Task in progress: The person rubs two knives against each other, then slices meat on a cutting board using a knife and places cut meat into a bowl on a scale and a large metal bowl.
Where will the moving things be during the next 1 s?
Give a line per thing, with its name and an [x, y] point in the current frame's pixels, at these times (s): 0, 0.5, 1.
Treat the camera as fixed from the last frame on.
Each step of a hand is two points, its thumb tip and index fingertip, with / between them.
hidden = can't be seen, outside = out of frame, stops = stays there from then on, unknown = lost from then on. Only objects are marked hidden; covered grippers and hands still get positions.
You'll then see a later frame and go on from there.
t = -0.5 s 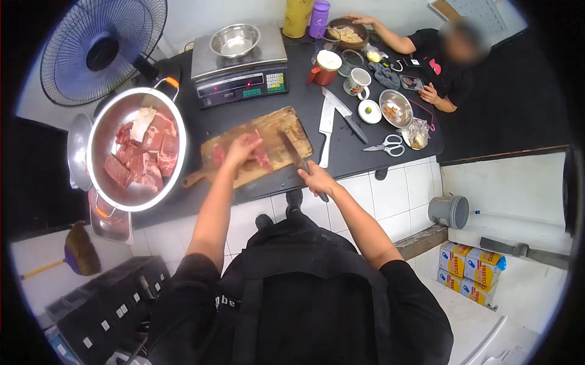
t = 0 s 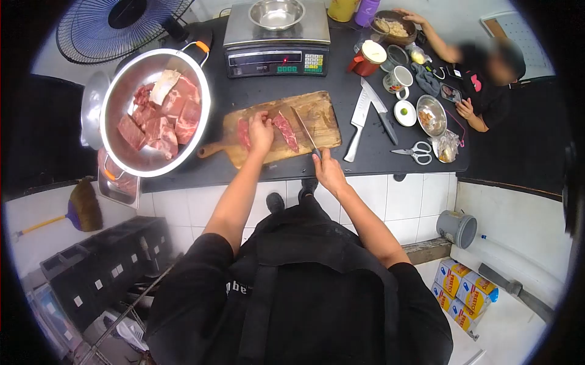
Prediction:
dark cleaver knife: [309, 137] [308, 138] [322, 143]
small piece of raw meat: [266, 118] [276, 131] [284, 119]
left hand: [270, 118]/[265, 112] [285, 135]/[274, 125] [291, 122]/[284, 120]
right hand: [315, 156]/[321, 150] [314, 159]/[321, 154] [326, 165]/[332, 161]

